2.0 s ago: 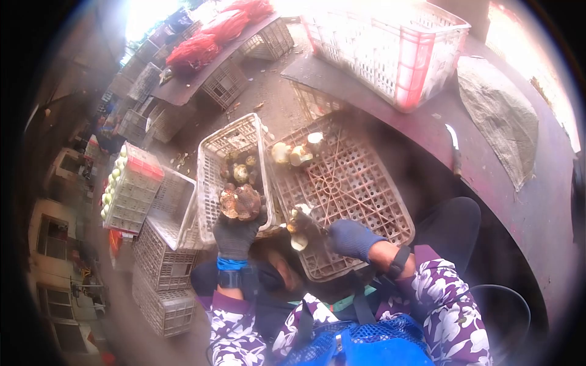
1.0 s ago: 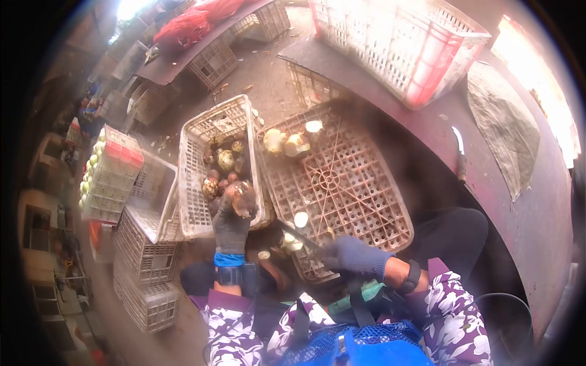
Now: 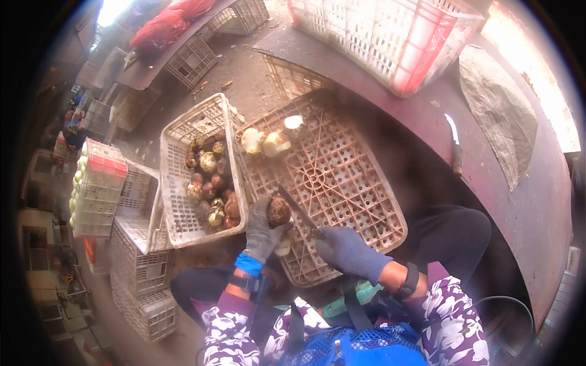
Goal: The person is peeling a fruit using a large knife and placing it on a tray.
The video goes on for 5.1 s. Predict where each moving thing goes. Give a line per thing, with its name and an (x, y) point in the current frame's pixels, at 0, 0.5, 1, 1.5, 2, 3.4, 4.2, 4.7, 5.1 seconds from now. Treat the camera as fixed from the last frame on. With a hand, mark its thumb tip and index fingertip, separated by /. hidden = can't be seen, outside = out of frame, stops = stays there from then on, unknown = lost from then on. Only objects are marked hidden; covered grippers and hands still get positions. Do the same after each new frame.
large cleaver: (298, 210) (310, 206) (307, 208) (298, 207) (296, 211) (288, 188) (284, 189) (277, 190) (274, 204)
round brown fruit: (277, 211) (271, 217) (262, 213) (266, 207) (274, 210) (277, 206) (276, 203) (276, 207) (270, 213)
left hand: (288, 226)/(267, 196) (283, 236)/(264, 202) (261, 225)/(261, 199) (271, 222)/(255, 192) (281, 226)/(265, 194) (284, 224)/(266, 194) (283, 221)/(269, 192) (284, 221)/(268, 193) (282, 223)/(261, 195)
right hand: (319, 246)/(326, 242) (324, 245)/(323, 247) (321, 247)/(322, 251) (314, 249)/(312, 245) (308, 246)/(317, 247) (307, 235)/(316, 231) (302, 224)/(299, 223) (291, 221)/(294, 219) (292, 226)/(295, 222)

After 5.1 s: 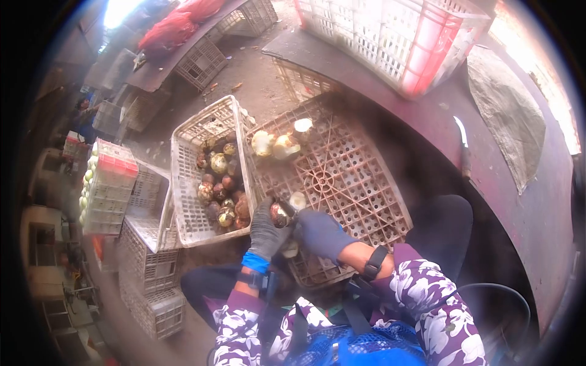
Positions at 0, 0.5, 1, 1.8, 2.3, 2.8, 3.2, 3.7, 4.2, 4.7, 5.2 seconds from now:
large cleaver: (283, 206) (280, 197) (267, 185) (259, 189) (254, 191) (278, 210) (293, 212) (298, 185) (288, 191) (288, 205) (288, 208)
round brown fruit: (279, 215) (276, 215) (274, 214) (275, 213) (274, 211) (273, 216) (260, 215) (284, 205) (275, 212) (275, 214) (280, 214)
left hand: (291, 225)/(270, 197) (288, 228)/(265, 200) (289, 230)/(269, 202) (283, 221)/(267, 202) (281, 214)/(273, 203) (288, 224)/(266, 202) (286, 228)/(252, 196) (297, 220)/(273, 190) (286, 223)/(268, 198) (289, 227)/(270, 201) (292, 228)/(273, 200)
right hand: (300, 229)/(304, 224) (297, 231)/(303, 226) (287, 220)/(285, 211) (278, 223)/(282, 213) (281, 225)/(281, 210) (290, 227)/(290, 216) (296, 224)/(297, 218) (312, 225)/(311, 227) (303, 232)/(311, 232) (310, 244)/(319, 239) (313, 249)/(322, 241)

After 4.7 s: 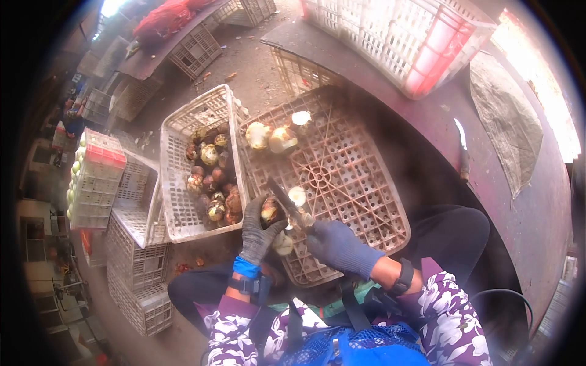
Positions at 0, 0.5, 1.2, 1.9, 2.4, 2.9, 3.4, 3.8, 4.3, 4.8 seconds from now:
large cleaver: (286, 201) (286, 205) (275, 204) (270, 197) (266, 184) (265, 190) (286, 183) (395, 150) (443, 148) (442, 148)
round brown fruit: (270, 210) (276, 210) (276, 213) (272, 213) (227, 207) (247, 206) (271, 201) (254, 188) (321, 124) (340, 130)
left hand: (285, 224)/(265, 197) (288, 225)/(269, 196) (282, 219)/(267, 197) (285, 222)/(262, 200) (223, 221)/(221, 192) (241, 215)/(246, 195) (262, 203)/(265, 191) (258, 189)/(257, 182) (339, 142)/(331, 114) (347, 142)/(333, 115)
right hand: (308, 242)/(317, 237) (312, 248)/(320, 240) (297, 230)/(297, 227) (293, 226)/(298, 223) (286, 227)/(282, 226) (285, 237)/(281, 235) (294, 234)/(289, 226) (383, 187)/(377, 190) (432, 177)/(417, 172) (429, 177)/(415, 175)

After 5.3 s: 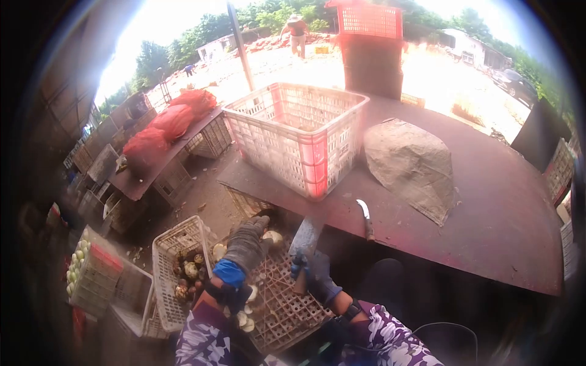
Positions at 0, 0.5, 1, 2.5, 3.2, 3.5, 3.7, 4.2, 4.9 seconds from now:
large cleaver: (306, 240) (299, 241) (293, 247) (261, 258) (261, 274) (260, 286) (253, 290) (247, 299) (254, 286)
round orange-brown fruit: (212, 304) (212, 304) (212, 304) (212, 304) (211, 302) (201, 290) (190, 282) (196, 294) (236, 294)
left hand: (269, 241)/(266, 219) (335, 303)/(345, 269) outside/(299, 339) (170, 279)/(168, 264) (216, 302)/(213, 298) (206, 289)/(201, 284) (186, 283)/(187, 276) (182, 293)/(195, 286) (242, 299)/(233, 287)
right hand: (301, 253)/(298, 254) (296, 255)/(295, 258) (291, 256)/(291, 258) (265, 273)/(266, 277) (267, 296)/(268, 292) (271, 302)/(277, 298) (268, 307)/(275, 305) (268, 320)/(274, 318) (264, 308)/(267, 308)

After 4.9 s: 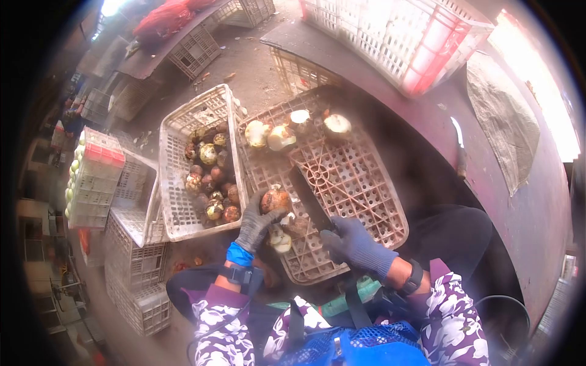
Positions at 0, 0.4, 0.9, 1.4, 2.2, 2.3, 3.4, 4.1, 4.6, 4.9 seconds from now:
large cleaver: (310, 199) (308, 197) (311, 204) (306, 198) (294, 209) (301, 202) (289, 205) (271, 197) (285, 187) (277, 200)
round orange-brown fruit: (276, 203) (291, 206) (289, 205) (291, 204) (267, 202) (278, 201) (272, 206) stops
left hand: (284, 212)/(271, 189) (297, 223)/(283, 187) (299, 222)/(280, 192) (302, 221)/(282, 189) (276, 216)/(257, 185) (287, 216)/(268, 186) (278, 218)/(263, 192) stops
right hand: (323, 236)/(323, 234) (317, 229)/(320, 234) (329, 244)/(337, 244) (321, 233)/(324, 233) (299, 234)/(301, 233) (308, 233)/(308, 233) (308, 242)/(316, 238) (293, 232)/(297, 226) (294, 218)/(292, 222) (301, 234)/(303, 232)

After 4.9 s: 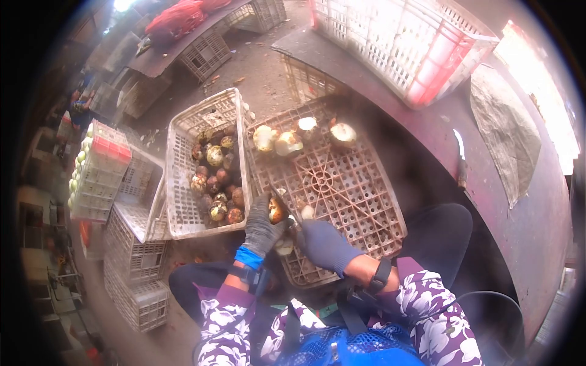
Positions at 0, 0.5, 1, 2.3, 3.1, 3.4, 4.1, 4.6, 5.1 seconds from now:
large cleaver: (282, 203) (274, 205) (282, 203) (290, 186) (382, 163) (355, 163) (321, 195) (314, 202) (287, 237)
round orange-brown fruit: (276, 210) (276, 216) (274, 211) (264, 199) (320, 143) (324, 149) stops
mottled yellow-green fruit: (218, 211) (218, 211) (218, 211) (218, 211) (218, 211) (218, 211) (218, 211) (221, 204) (219, 170)
left hand: (285, 219)/(269, 194) (284, 216)/(268, 197) (288, 218)/(266, 196) (245, 199)/(260, 187) (326, 158)/(324, 128) (292, 155)/(286, 132) (228, 211)/(217, 201) (225, 212)/(219, 210) (229, 175)/(220, 161)
right hand: (304, 237)/(305, 236) (305, 243)/(304, 235) (303, 235)/(304, 232) (303, 233)/(297, 229) (376, 197)/(372, 204) (354, 199)/(352, 203) (325, 227)/(329, 221) (323, 232)/(332, 223) (312, 265)/(314, 257)

